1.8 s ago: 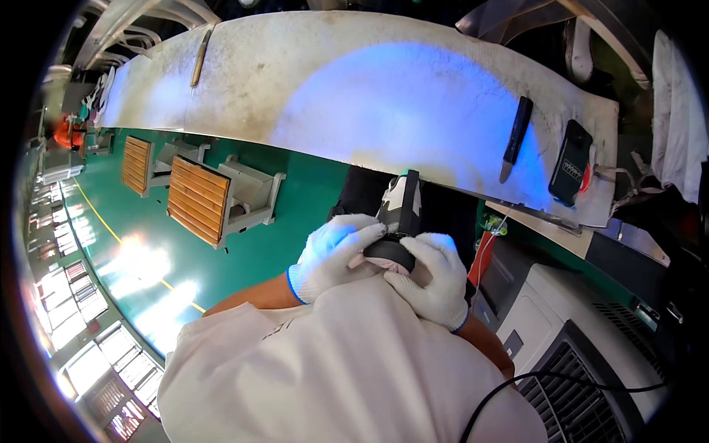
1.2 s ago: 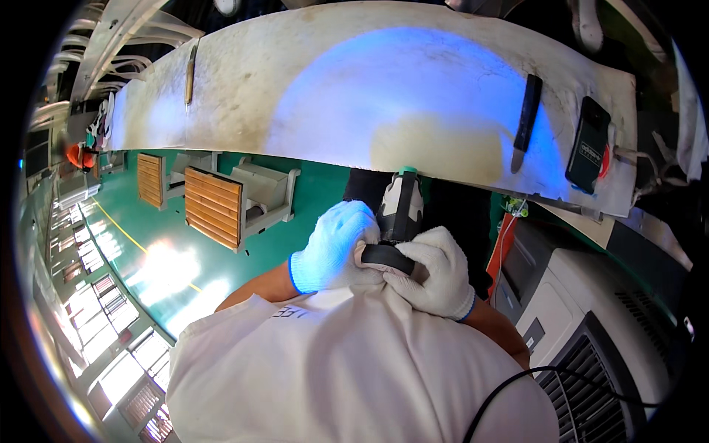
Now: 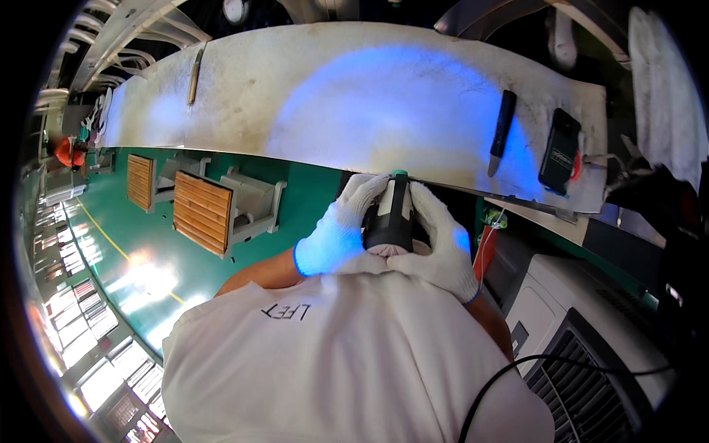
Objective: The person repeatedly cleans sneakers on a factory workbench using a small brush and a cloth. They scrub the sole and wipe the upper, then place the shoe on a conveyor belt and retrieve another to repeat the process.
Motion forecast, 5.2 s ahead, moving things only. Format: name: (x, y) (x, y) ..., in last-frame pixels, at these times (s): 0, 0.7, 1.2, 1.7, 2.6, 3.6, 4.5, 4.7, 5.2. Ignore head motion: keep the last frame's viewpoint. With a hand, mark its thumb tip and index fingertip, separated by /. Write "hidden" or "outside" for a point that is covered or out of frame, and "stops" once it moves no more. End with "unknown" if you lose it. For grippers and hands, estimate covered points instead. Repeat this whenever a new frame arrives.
grey and black sneaker with pink sole: (391, 216) (429, 219) (355, 196) (353, 183) (332, 164) (329, 168) (364, 133) (410, 140) (405, 140)
black-handled knife: (502, 132) (502, 132) (502, 132) (476, 118) (402, 146) (390, 156) (469, 126) (479, 117) (468, 124)
left hand: (394, 261)/(389, 177) (433, 266)/(422, 213) (377, 253)/(300, 159) (350, 241)/(315, 145) (349, 219)/(319, 120) (345, 209)/(321, 141) (403, 196)/(417, 177) (370, 184)/(384, 136) (396, 178)/(413, 83)
right hand: (386, 267)/(416, 187) (420, 278)/(450, 181) (422, 188)/(445, 137) (457, 111)/(468, 100) (451, 88)/(410, 123) (412, 87)/(391, 119) (451, 107)/(452, 109) (458, 95)/(453, 97) (430, 101)/(441, 102)

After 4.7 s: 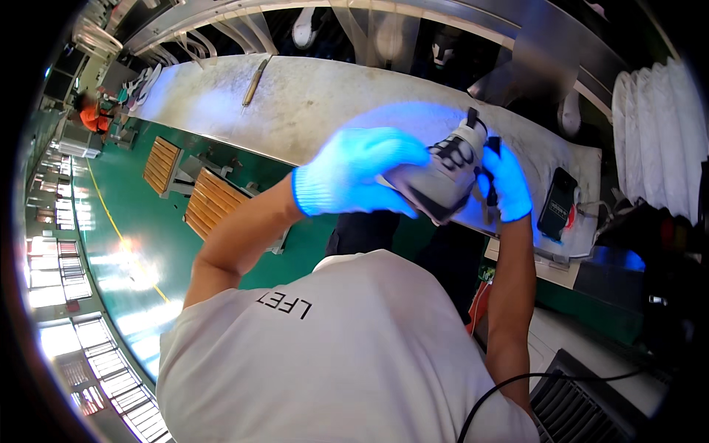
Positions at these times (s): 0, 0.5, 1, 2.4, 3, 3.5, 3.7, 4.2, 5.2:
grey and black sneaker with pink sole: (441, 172) (431, 178) (429, 172) (430, 175) (430, 177) (423, 187) (425, 184) (419, 187) (403, 186)
black-handled knife: (492, 168) (483, 173) (488, 164) (484, 170) (478, 198) (476, 192) (480, 184) (500, 192) (500, 192)
left hand: (403, 204)/(424, 164) (419, 209)/(447, 132) (425, 210)/(454, 133) (434, 206)/(453, 152) (425, 213)/(452, 164) (424, 221)/(450, 180) (423, 217)/(451, 179) (420, 222)/(447, 187) (405, 216)/(415, 192)
right hand: (477, 148)/(472, 150) (456, 149)/(463, 152) (528, 127)/(496, 138) (511, 132)/(495, 146) (502, 158)/(490, 171) (477, 153)/(472, 162) (465, 162)/(476, 161) (453, 231)/(453, 206) (405, 218)/(436, 184)

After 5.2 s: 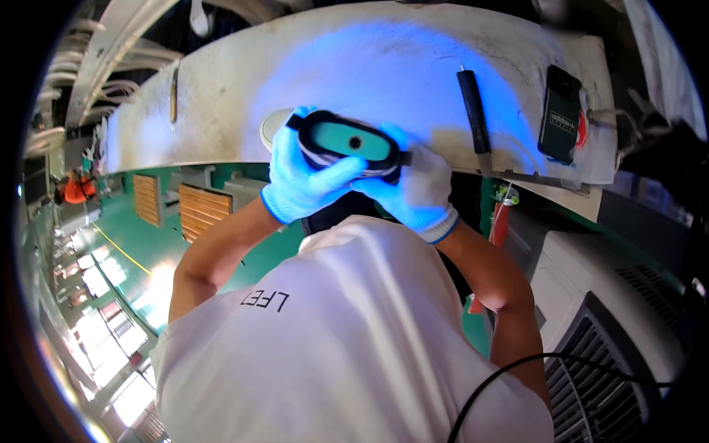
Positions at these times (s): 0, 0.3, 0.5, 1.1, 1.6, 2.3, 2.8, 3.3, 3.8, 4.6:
grey and black sneaker with pink sole: (341, 144) (339, 153) (336, 165) (332, 163) (334, 143) (342, 65) (344, 69) hidden hidden hidden
black-handled knife: (475, 120) (475, 120) (475, 120) (475, 120) (475, 120) (429, 128) (418, 124) (465, 88) (458, 92) (475, 96)
left hand: (359, 177)/(354, 150) (334, 189)/(312, 115) (332, 194)/(322, 126) (349, 191)/(340, 131) (349, 173)/(308, 103) (331, 114)/(311, 61) (330, 118)/(304, 65) (149, 15)/outside unknown
right hand: (358, 180)/(383, 127) (371, 190)/(395, 138) (375, 198)/(390, 148) (369, 192)/(387, 142) (370, 169)/(382, 99) (414, 118)/(423, 116) (401, 122)/(418, 122) (444, 90)/(481, 54) (440, 93)/(468, 66) (464, 99)/(481, 80)

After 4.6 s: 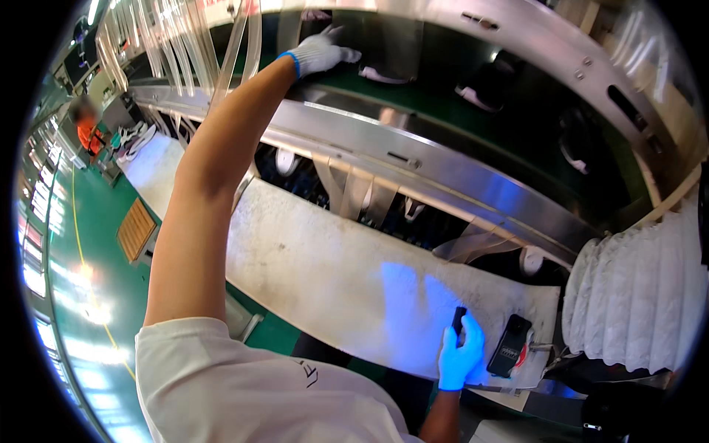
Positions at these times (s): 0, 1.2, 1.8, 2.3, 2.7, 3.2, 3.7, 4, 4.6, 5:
grey sneaker upper on green last: (286, 162) hidden (322, 294) (329, 312) (348, 324) (341, 320) (388, 368) (395, 381) (383, 385) (383, 382)
black and pink shoe sole: hidden hidden hidden hidden (413, 204) (401, 332) (398, 401) (397, 405) (385, 414) (388, 415)
left hand: (351, 52)/(338, 25) (349, 183)/(339, 170) (296, 297)/(339, 299) (333, 353)/(340, 343) (344, 364)/(351, 357) (321, 351)/(338, 350) (391, 374)/(383, 355) (383, 393)/(387, 396) (384, 417)/(358, 410) (387, 417)/(361, 410)
right hand: (448, 330)/(464, 318) (446, 337)/(460, 326) (424, 304)/(438, 291) (384, 84)/(405, 53) (414, 237)/(414, 213) (403, 374)/(409, 361) (416, 394)/(428, 377) (415, 401)/(422, 389) (385, 412)/(398, 410) (384, 412)/(400, 415)

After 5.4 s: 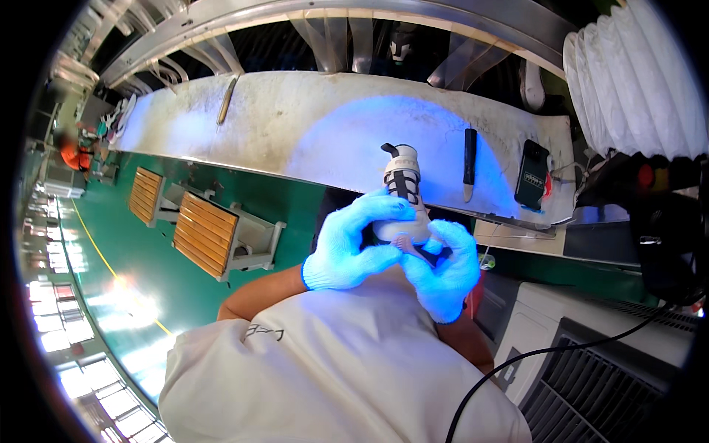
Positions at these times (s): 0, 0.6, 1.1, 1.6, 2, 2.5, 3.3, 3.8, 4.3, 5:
grey sneaker upper on green last: (402, 194) (393, 194) (404, 189) (397, 186) (388, 183) (377, 175) (374, 167) (375, 158) stops
black and pink shoe sole: (408, 246) (399, 261) (403, 244) (383, 228) (379, 224) (371, 216) (364, 202) (364, 189) (359, 180) (357, 184)
left hand: (399, 254)/(400, 210) (376, 256)/(385, 229) (392, 255)/(394, 211) (377, 237)/(381, 201) (375, 227)/(370, 192) (361, 214)/(351, 183) (349, 207)/(351, 172) (348, 196)/(350, 160) (354, 191)/(351, 144) (351, 195)/(364, 139)
right hand: (398, 249)/(427, 229) (370, 261)/(395, 222) (373, 241)/(409, 197) (360, 232)/(397, 200) (351, 231)/(393, 195) (358, 228)/(388, 193) (357, 219)/(387, 184) (357, 209)/(389, 170) (350, 199)/(379, 164) (342, 199)/(374, 159)

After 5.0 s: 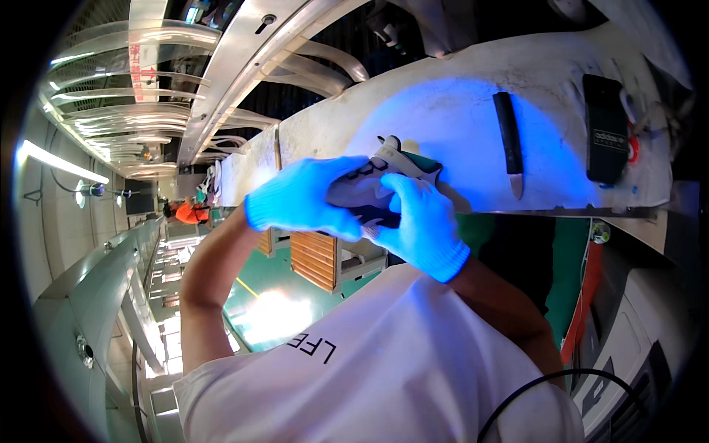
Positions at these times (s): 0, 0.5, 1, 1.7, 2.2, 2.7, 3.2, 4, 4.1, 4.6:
grey sneaker upper on green last: (379, 183) (382, 182) (387, 179) (378, 207) (428, 180) (443, 217) (362, 232) (399, 232) (406, 234) (401, 228)
black and pink shoe sole: (371, 217) (373, 215) (390, 214) (371, 238) (422, 219) (450, 264) (356, 283) (392, 302) (402, 305) (398, 295)
left hand: (355, 237)/(369, 164) (348, 236)/(370, 175) (375, 226)/(368, 170) (333, 268)/(364, 190) (389, 248)/(374, 185) (460, 266)/(444, 238) (376, 297)/(362, 280) (396, 313)/(390, 284) (404, 313)/(400, 285) (410, 317)/(399, 283)
right hand: (369, 231)/(385, 182) (389, 229)/(405, 185) (386, 226)/(400, 182) (403, 253)/(424, 200) (447, 237)/(470, 189) (417, 311)/(478, 204) (339, 306)/(347, 253) (396, 317)/(391, 289) (404, 317)/(400, 292) (406, 313)/(401, 290)

